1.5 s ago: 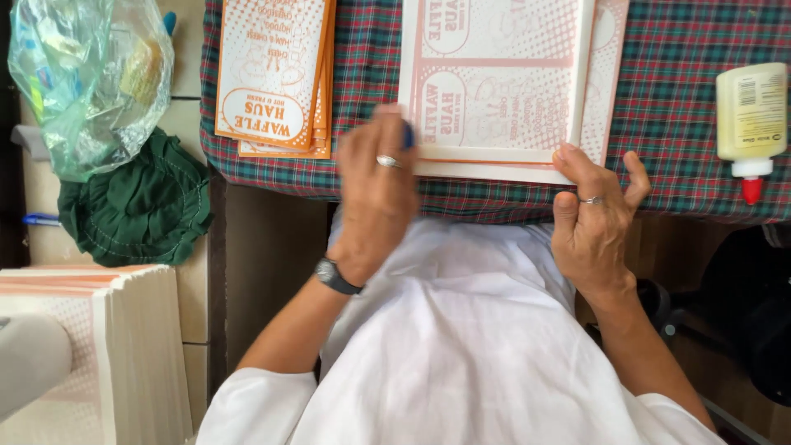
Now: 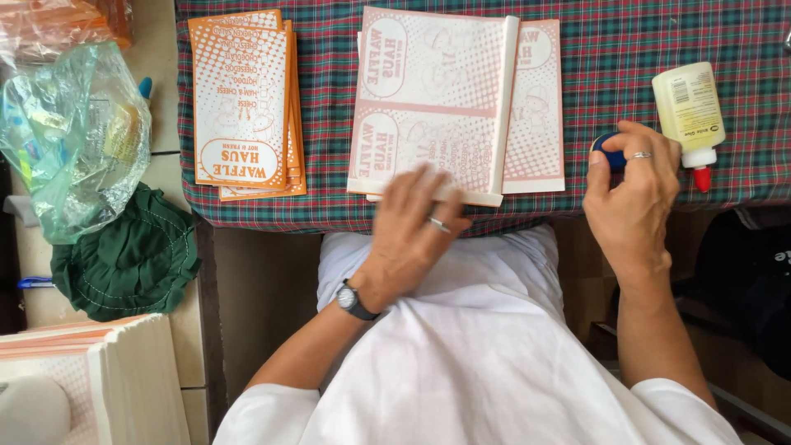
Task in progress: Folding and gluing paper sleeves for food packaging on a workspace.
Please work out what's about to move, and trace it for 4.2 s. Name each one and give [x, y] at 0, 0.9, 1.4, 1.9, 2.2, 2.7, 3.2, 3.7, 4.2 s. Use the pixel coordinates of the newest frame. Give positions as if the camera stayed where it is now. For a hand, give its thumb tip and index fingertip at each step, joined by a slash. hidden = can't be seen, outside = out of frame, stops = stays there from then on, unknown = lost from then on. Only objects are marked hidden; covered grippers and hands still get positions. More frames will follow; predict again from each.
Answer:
orange and white Waffle Haus paper sleeve: [434, 106] [447, 175] [436, 239] [433, 232] [432, 230] [433, 238] [439, 235] [523, 160] [447, 107]
left hand: [470, 215]/[457, 191] [502, 242]/[501, 230] [489, 205]/[489, 182] [459, 188]/[453, 179] [443, 179]/[434, 170] [442, 207]/[431, 195] [439, 202]/[433, 190] [491, 166]/[488, 149] [418, 188]/[422, 187]
right hand: [598, 150]/[610, 150] [518, 190]/[519, 176] [494, 219]/[489, 206] [491, 238]/[487, 228] [502, 242]/[503, 235] [511, 245]/[510, 239] [514, 259]/[528, 198] [562, 152]/[594, 156] [491, 179]/[484, 181]

